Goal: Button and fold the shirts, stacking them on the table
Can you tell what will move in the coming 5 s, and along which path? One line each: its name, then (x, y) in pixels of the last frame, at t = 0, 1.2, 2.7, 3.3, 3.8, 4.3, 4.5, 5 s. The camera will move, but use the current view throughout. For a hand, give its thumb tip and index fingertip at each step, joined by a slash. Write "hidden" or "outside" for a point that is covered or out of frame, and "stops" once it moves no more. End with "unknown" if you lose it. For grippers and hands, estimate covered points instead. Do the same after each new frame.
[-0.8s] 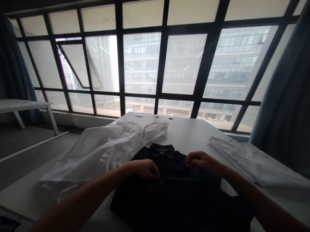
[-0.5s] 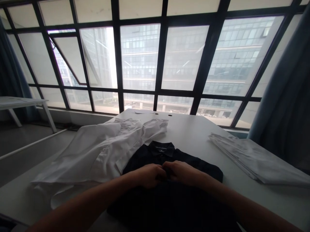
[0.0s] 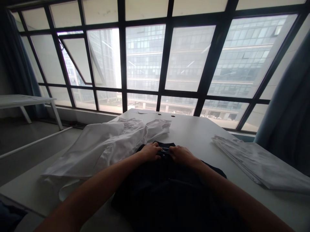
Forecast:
dark navy shirt: (167, 190) (123, 136) (106, 156) stops
white button-up shirt: (254, 162) (254, 162) (260, 157) (214, 180) (188, 167) (170, 158) (175, 168) (188, 200)
right hand: (172, 153)/(171, 154) (157, 115)/(159, 107) (272, 153)/(268, 155) (218, 170)/(214, 170) (251, 164)/(247, 160) (255, 168)/(251, 163) (203, 160)/(200, 154) (200, 162)/(193, 154)

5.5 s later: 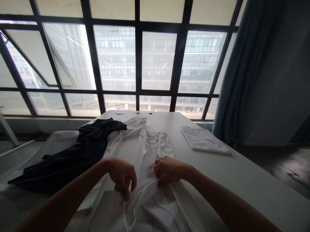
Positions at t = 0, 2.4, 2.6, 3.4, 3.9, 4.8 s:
white button-up shirt: (148, 184) (154, 180) (152, 181) (157, 181) (156, 179) (153, 172)
left hand: (128, 202)/(130, 195) (142, 166)/(144, 159) (146, 158)/(144, 156) (153, 150)/(153, 150) (154, 152)/(154, 152) (152, 153)/(155, 151)
right hand: (161, 187)/(158, 178) (154, 149)/(154, 149) (154, 147)/(155, 148) (155, 149)/(155, 151) (154, 154)/(155, 156) unknown

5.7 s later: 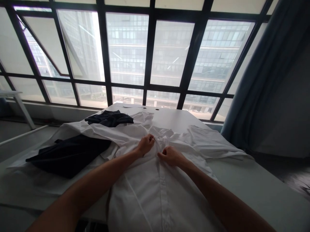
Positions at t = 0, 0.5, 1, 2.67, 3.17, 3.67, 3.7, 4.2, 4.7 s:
white button-up shirt: (160, 177) (163, 187) (165, 185) (114, 113) (100, 123) (83, 135) stops
white button-up shirt: (211, 138) (211, 138) (211, 138) (211, 138) (211, 138) (198, 139) (196, 139) (162, 155) (162, 152)
left hand: (153, 138)/(154, 139) (161, 158)/(161, 159) (152, 146)/(152, 148) unknown
right hand: (160, 153)/(166, 160) (162, 159)/(165, 161) (171, 156)/(172, 159) (139, 138)/(143, 128) (176, 118)/(178, 117) unknown

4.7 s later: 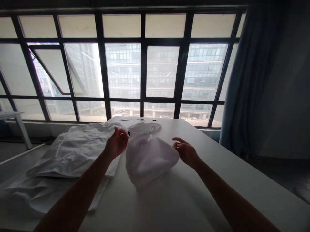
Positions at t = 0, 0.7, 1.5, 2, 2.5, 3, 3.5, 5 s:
white button-up shirt: (150, 158) (157, 186) (152, 189) (154, 179) (157, 163) (156, 170) (155, 189) (153, 192)
left hand: (120, 127)/(127, 134) (138, 169)/(136, 167) (147, 171)/(144, 171) (134, 147)/(130, 149) unknown
right hand: (176, 145)/(171, 141) (166, 165)/(160, 166) (162, 165)/(160, 168) (197, 146)/(201, 150) (218, 143)/(220, 148) (173, 161)/(172, 159) (175, 150)/(181, 157) (157, 165)/(158, 170)

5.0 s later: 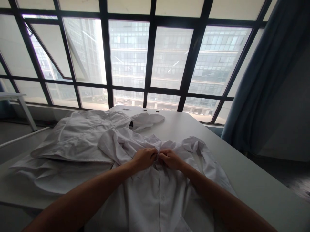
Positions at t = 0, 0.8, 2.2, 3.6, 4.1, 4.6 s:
white button-up shirt: (159, 184) (160, 185) (161, 183) (160, 175) (97, 126) (98, 129)
left hand: (155, 155)/(156, 157) (159, 164)/(160, 166) (157, 154)/(157, 156) (130, 126)/(129, 127) unknown
right hand: (160, 156)/(161, 161) (168, 157)/(171, 161) (161, 154)/(164, 159) unknown

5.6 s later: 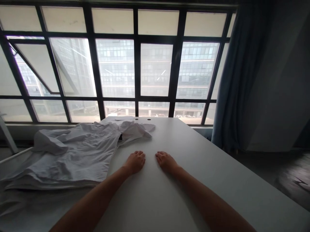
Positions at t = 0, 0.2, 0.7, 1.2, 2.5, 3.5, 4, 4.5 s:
white button-up shirt: (75, 155) (75, 155) (75, 155) (75, 155) hidden (136, 169) (145, 168) (145, 165)
right hand: (157, 157)/(155, 156) (158, 157)/(155, 155) (158, 158)/(155, 155) (159, 162)/(157, 156) (159, 162)/(156, 156) (185, 152)/(183, 152) (169, 156)/(170, 158) unknown

